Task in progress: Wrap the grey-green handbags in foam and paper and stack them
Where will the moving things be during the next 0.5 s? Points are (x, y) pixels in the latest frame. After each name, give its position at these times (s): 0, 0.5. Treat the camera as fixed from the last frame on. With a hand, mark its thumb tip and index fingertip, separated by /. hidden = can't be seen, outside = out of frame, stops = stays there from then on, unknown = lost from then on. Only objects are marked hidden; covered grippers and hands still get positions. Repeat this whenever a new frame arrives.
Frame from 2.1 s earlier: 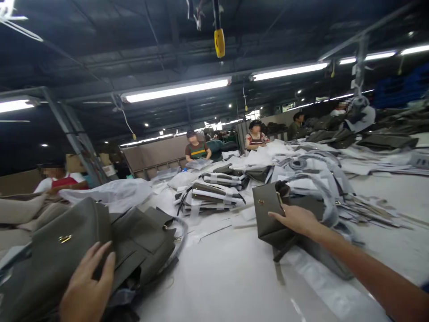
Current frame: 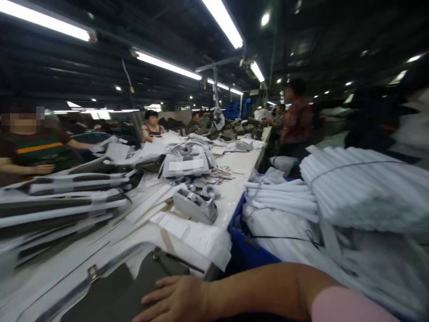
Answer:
grey-green handbag with gold clasp: (131, 293) outside
right hand: (162, 320)/outside outside

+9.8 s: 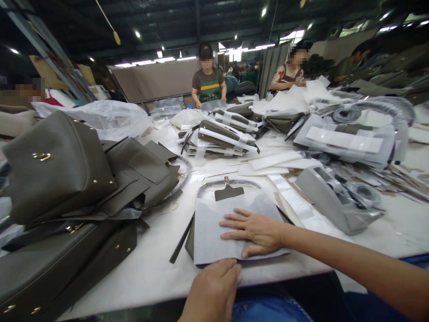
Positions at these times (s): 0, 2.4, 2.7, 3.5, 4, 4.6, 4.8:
thin white wrapping paper sheet: (235, 230) hidden (246, 223) (238, 212) stops

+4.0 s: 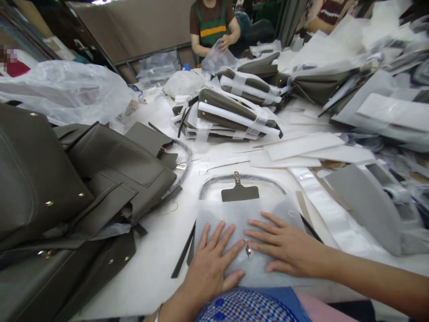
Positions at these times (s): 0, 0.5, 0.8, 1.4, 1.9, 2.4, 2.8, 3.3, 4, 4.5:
thin white wrapping paper sheet: (249, 241) (248, 234) (248, 232) (247, 220) (244, 218) (242, 223) (243, 224) (254, 238) (257, 271) (257, 271)
left hand: (239, 272)/(243, 242) (241, 273)/(247, 251) (240, 271)/(244, 250) (223, 238)/(231, 232) (232, 221)/(226, 212) (233, 226)/(226, 218) (231, 216)/(226, 214) (251, 268)/(251, 231) (253, 277)/(252, 240) (251, 275)/(249, 246)
right hand: (270, 268)/(249, 246) (268, 261)/(249, 252) (272, 262)/(252, 250) (271, 249)/(255, 236) (262, 221)/(257, 212) unknown

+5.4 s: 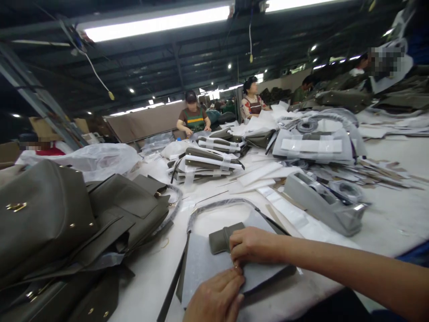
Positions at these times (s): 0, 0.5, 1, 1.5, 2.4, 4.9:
flat white foam strip: (259, 174) (259, 174) (260, 176) (232, 257) (233, 263) hidden
left hand: (240, 296)/(248, 280) (241, 299)/(245, 279) (238, 302)/(245, 279) (239, 305)/(244, 277) (237, 312)/(246, 280) unknown
right hand: (235, 261)/(235, 263) (250, 184)/(245, 182) (259, 175)/(252, 173) (242, 279)/(225, 261) (239, 282)/(222, 263) outside

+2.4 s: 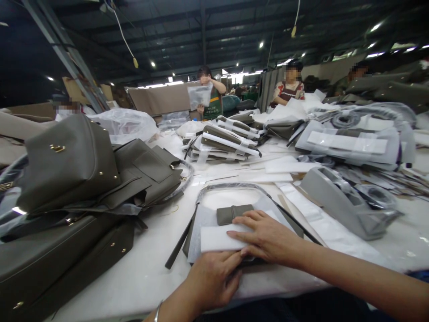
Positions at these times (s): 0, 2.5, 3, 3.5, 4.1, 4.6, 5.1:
grey-green handbag with gold clasp: (240, 233) hidden hidden (249, 221) (236, 233) stops
flat white foam strip: (238, 237) hidden hidden (259, 222) (242, 228) (237, 231) (241, 229)
white foam tube: hidden outside hidden outside (251, 262) (242, 262) (241, 266)

